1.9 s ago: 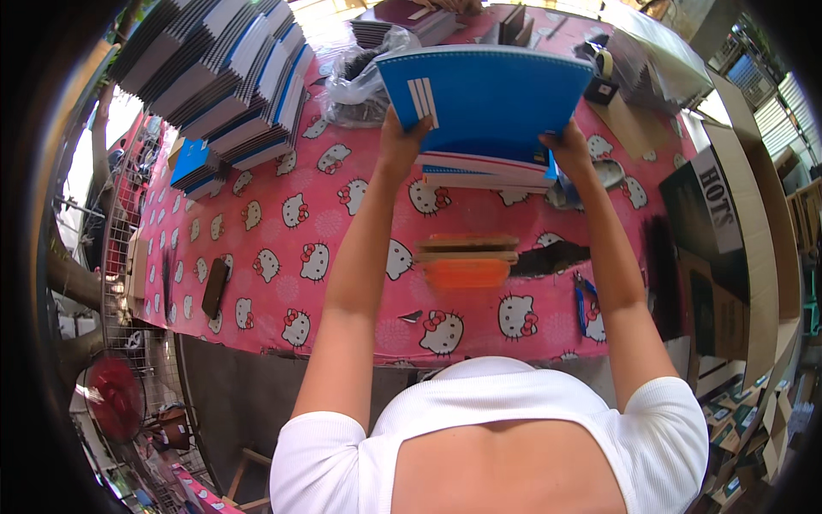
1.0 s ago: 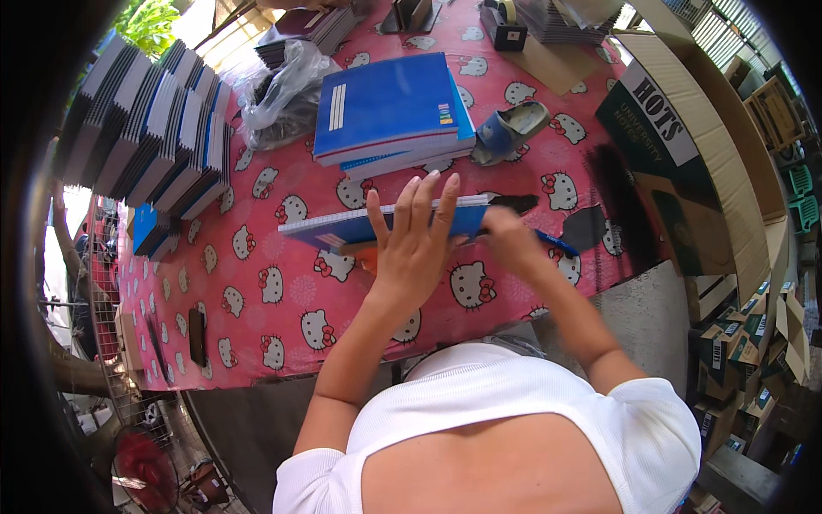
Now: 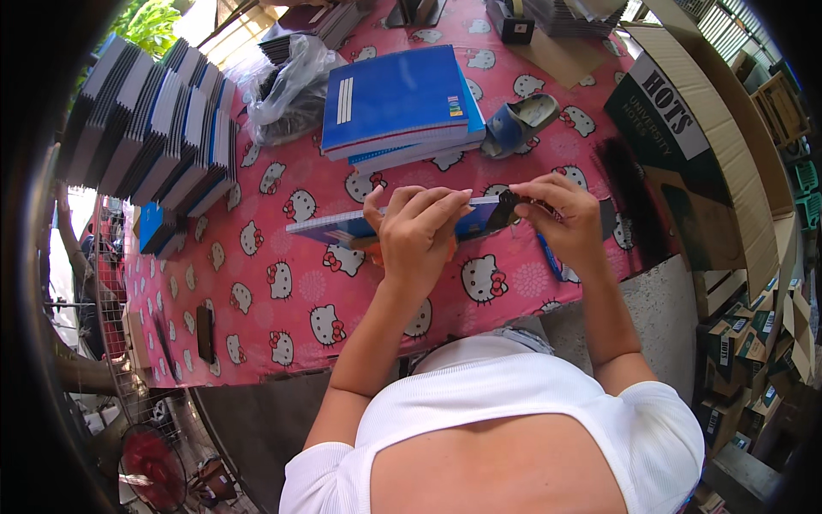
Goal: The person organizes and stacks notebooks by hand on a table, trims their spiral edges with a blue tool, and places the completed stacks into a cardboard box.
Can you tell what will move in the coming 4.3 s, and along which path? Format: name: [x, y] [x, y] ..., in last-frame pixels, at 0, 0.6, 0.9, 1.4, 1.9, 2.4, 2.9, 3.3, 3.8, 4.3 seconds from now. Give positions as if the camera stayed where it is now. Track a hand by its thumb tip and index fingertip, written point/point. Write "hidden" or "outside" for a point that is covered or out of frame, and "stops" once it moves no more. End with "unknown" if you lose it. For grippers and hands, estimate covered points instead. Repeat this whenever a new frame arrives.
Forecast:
light blue notebook: [379, 222] [373, 226] [374, 226] [371, 227] [365, 232] [421, 226] [420, 229] [419, 235] [423, 228] [324, 264]
blue slipper: [519, 125] [519, 125] [519, 125] [520, 125] [619, 162] [487, 179] [493, 129] [453, 123] [374, 175] [496, 179]
blue-handled pliers: [550, 254] [550, 254] [550, 254] [550, 254] [550, 254] [550, 254] [550, 254] [550, 254] [550, 254] [548, 237]
black spiral coil: [533, 203] [515, 203] [514, 200] [527, 232] [516, 230] [506, 225] [474, 211] [450, 222] [424, 220] [360, 250]
left hand: [462, 207]/[462, 196] [476, 208]/[462, 203] [467, 212]/[457, 201] [475, 239]/[465, 221] [464, 240]/[448, 226] [454, 227]/[431, 202] [394, 229]/[362, 220] [376, 226]/[336, 213] [335, 232]/[314, 213] [327, 363]/[303, 366]
right hand: [523, 206]/[515, 187] [506, 212]/[496, 198] [502, 210]/[504, 184] [547, 127]/[529, 103] [536, 176]/[527, 158] [502, 192]/[489, 165] [457, 184]/[435, 154] [420, 176]/[396, 144] [400, 193]/[375, 168] [540, 252]/[557, 223]

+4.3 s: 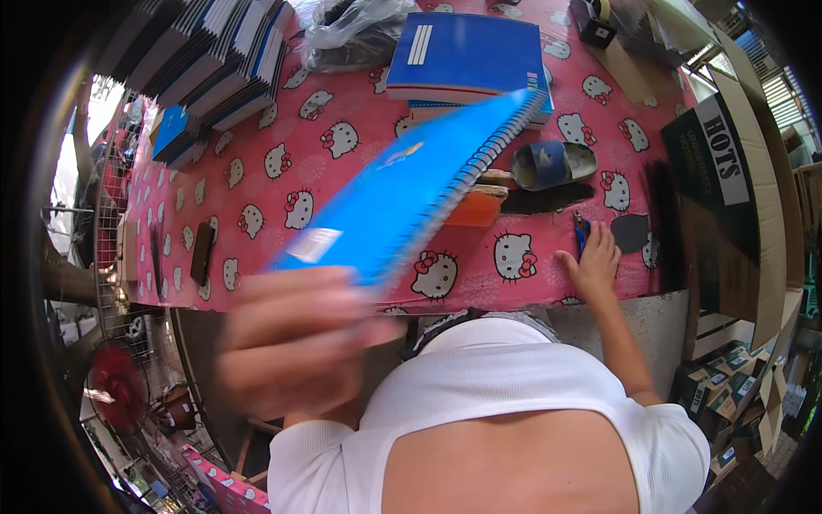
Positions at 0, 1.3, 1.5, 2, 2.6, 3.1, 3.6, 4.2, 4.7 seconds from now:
light blue notebook: [398, 193] [317, 235] stops
dark blue notebook: [467, 54] [478, 54] [464, 51] [486, 45] [453, 164] [409, 192] [450, 195] [448, 191] [458, 190]
blue-handled pliers: [582, 233] [559, 261] stops
orange wooden notebook holder: [473, 206] [473, 206] [468, 206] [457, 228] stops
black spiral coil: hidden hidden hidden hidden hidden [645, 181] [556, 218] [577, 212] [575, 219]
left hand: [385, 311]/[357, 311] [310, 199]/[265, 198] [456, 209]/[441, 167] [414, 146]/[411, 123] [346, 189]/[323, 151] [519, 208]/[522, 164] [469, 193]/[455, 154] [374, 197]/[334, 163] [357, 184]/[338, 165]
right hand: [567, 246]/[590, 222] [401, 88]/[387, 71] [390, 90]/[371, 85] [402, 60]/[381, 50] [516, 200]/[518, 187] [637, 184]/[645, 181] [536, 228]/[544, 181] [561, 197]/[559, 189] [533, 216]/[544, 189]

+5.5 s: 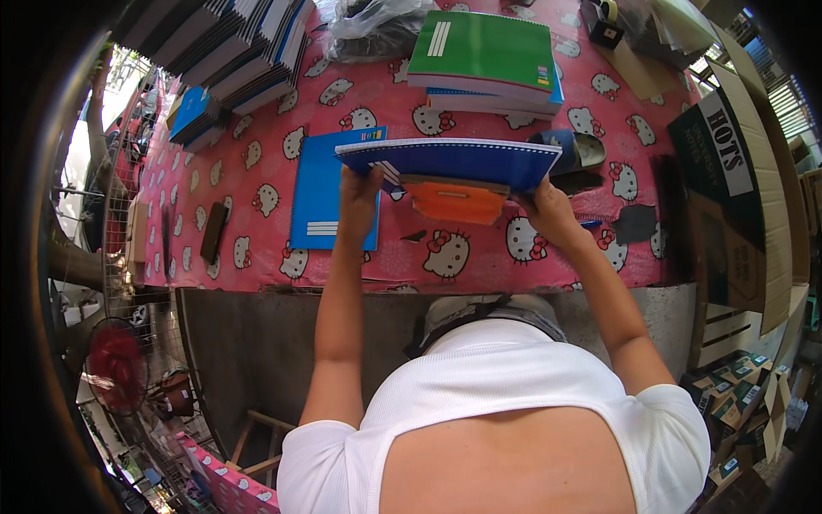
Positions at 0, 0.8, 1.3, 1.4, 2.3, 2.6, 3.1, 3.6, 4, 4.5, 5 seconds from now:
dark blue notebook: [450, 163] [426, 159] [426, 178] [429, 186] [424, 167] [423, 168] [418, 178] [401, 163] [463, 165] [485, 174] [482, 177]
blue slipper: [570, 149] [570, 149] [570, 149] [570, 149] [570, 149] [570, 149] [570, 149] [541, 151] [524, 139] [522, 139] [559, 108]
black spiral coil: hidden [537, 203] [593, 194] [593, 203] [577, 184] [574, 183] [576, 217] [570, 193] [551, 179] [562, 182] [533, 175]
left hand: [383, 168]/[368, 151] [530, 168]/[530, 142] [516, 206]/[521, 190] [510, 226]/[521, 209] [513, 179]/[507, 163] [511, 178]/[509, 163] [504, 206]/[501, 190] [497, 186]/[491, 167] [490, 181]/[476, 154] [485, 176]/[466, 158] [453, 170]/[432, 149]
right hand: [517, 196]/[531, 163] [532, 212]/[554, 150] [560, 201]/[556, 180] [554, 220]/[545, 202] [559, 185]/[558, 159] [555, 187]/[551, 160] [580, 155]/[574, 116] [563, 178]/[550, 144] [559, 161]/[547, 137] [538, 162]/[532, 133] [532, 154]/[507, 118]

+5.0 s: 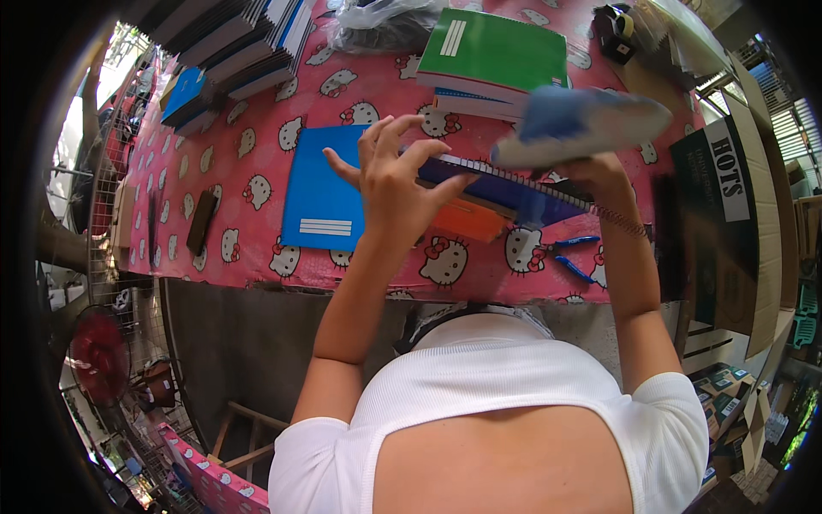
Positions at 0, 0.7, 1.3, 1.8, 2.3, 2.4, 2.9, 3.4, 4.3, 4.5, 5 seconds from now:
dark blue notebook: [495, 188] [480, 183] [453, 127] [439, 182] [436, 176] [415, 136] [302, 174] [367, 172] [363, 174] [341, 192] [333, 220]
green notebook: [496, 53] [496, 53] [496, 53] [496, 53] [496, 53] [496, 53] [502, 57] [531, 41] [532, 37] [546, 32] [470, 126]
blue slipper: [581, 126] [448, 115] [541, 142] stops
blue-handled pliers: [568, 253] [568, 253] [568, 253] [531, 272] [523, 258] [552, 246] [561, 254] stops
black spiral coil: [546, 190] [493, 171] [482, 91] [512, 195] [500, 183] [428, 114] hidden hidden hidden hidden hidden
left hand: [465, 177]/[446, 154] [391, 151]/[371, 123] [394, 108]/[366, 85] [495, 254]/[488, 242] [448, 214]/[440, 203] [341, 166]/[326, 162] [348, 71]/[327, 82] [372, 131]/[328, 122] [417, 132]/[408, 103] [380, 188]/[353, 168] [394, 145]/[361, 117]
right hand: [546, 167]/[524, 129] [482, 135]/[459, 99] [550, 200]/[558, 171] [528, 287]/[534, 251] [525, 268]/[515, 264] [542, 255]/[546, 237] [562, 68]/[580, 75] [588, 74]/[604, 78] [584, 65]/[594, 53] [598, 79]/[606, 71] [532, 153]/[531, 125]

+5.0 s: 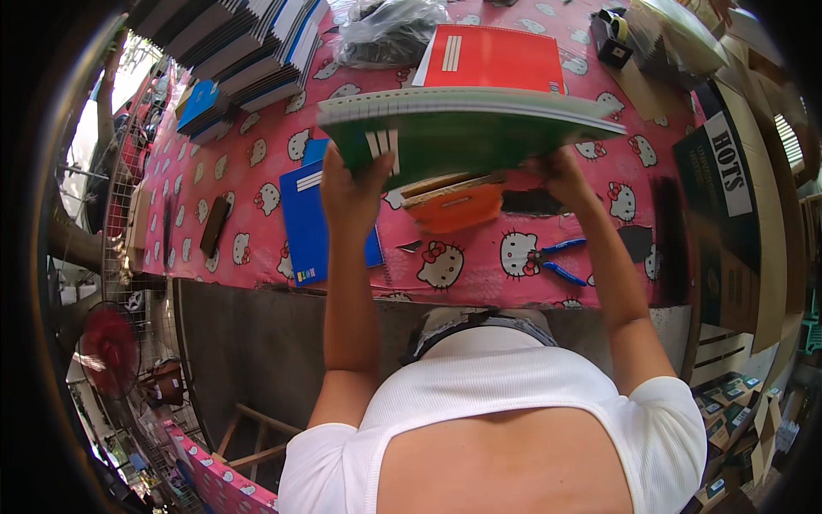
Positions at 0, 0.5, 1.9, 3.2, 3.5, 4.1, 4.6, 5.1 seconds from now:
green notebook: [465, 135] [431, 180] [462, 216] [442, 183] [443, 183] [483, 197] stops
blue slipper: [532, 149] [532, 149] [532, 149] [532, 149] [532, 149] [526, 139] [544, 167] [532, 126]
black spiral coil: hidden [591, 217] [593, 262] [598, 221] [599, 223] [605, 220] [577, 215] [559, 202]
left hand: [389, 153]/[359, 128] [517, 199]/[519, 151] [510, 270]/[516, 255] [524, 207]/[518, 193] [526, 208]/[520, 193] [519, 210]/[504, 186] [515, 206]/[499, 187] [460, 188]/[438, 168]
right hand: [528, 161]/[526, 133] [579, 211]/[582, 194] [560, 266]/[553, 253] [557, 216]/[567, 194] [554, 214]/[563, 199] [548, 165]/[552, 142] [568, 196]/[556, 160] [539, 162]/[525, 131]

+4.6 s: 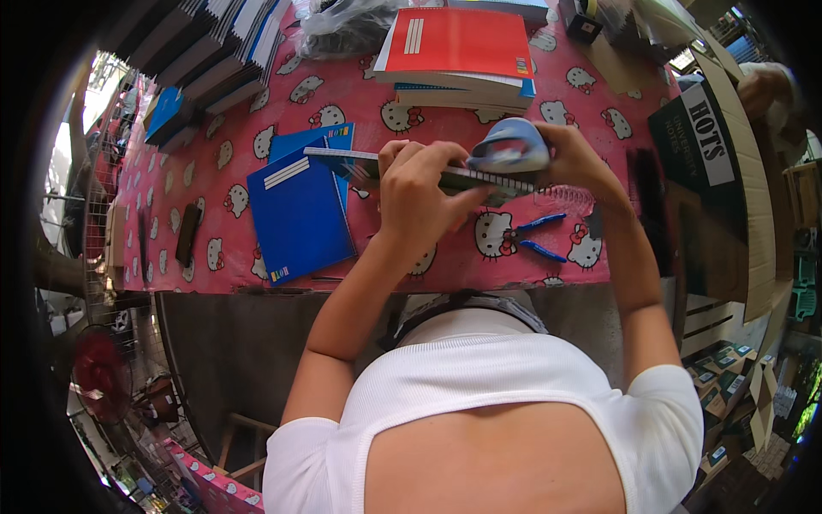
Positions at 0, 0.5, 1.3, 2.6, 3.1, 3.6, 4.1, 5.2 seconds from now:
light blue notebook: [312, 139] [312, 139] [312, 139] [312, 139] [312, 139] [312, 139] [239, 181] hidden
dark blue notebook: [301, 216] [301, 216] [301, 216] [301, 216] [301, 216] [301, 216] [376, 225] [342, 201]
green notebook: [443, 177] [441, 184] [419, 179] [394, 183] [277, 184] [301, 217] [319, 192] [297, 192]
blue slipper: [510, 146] [493, 106] [387, 111] [484, 144] stops
blue-handled pliers: [534, 234] [534, 234] [534, 234] [486, 263] [499, 251] stops
black spiral coil: [546, 193] [526, 180] [445, 161] [467, 190] hidden hidden hidden hidden
left hand: [480, 189]/[461, 170] [421, 174]/[395, 156] [342, 160]/[314, 142] [448, 246]/[443, 240] [225, 265]/[228, 270] [296, 283]/[258, 261] [290, 258]/[277, 235] [423, 203]/[430, 174]
right hand: [536, 173]/[520, 137] [503, 142]/[486, 111] [416, 135]/[384, 107] [488, 279]/[489, 246] [499, 243]/[500, 220] [348, 139]/[313, 134] [386, 146]/[352, 130] [392, 70]/[380, 64]

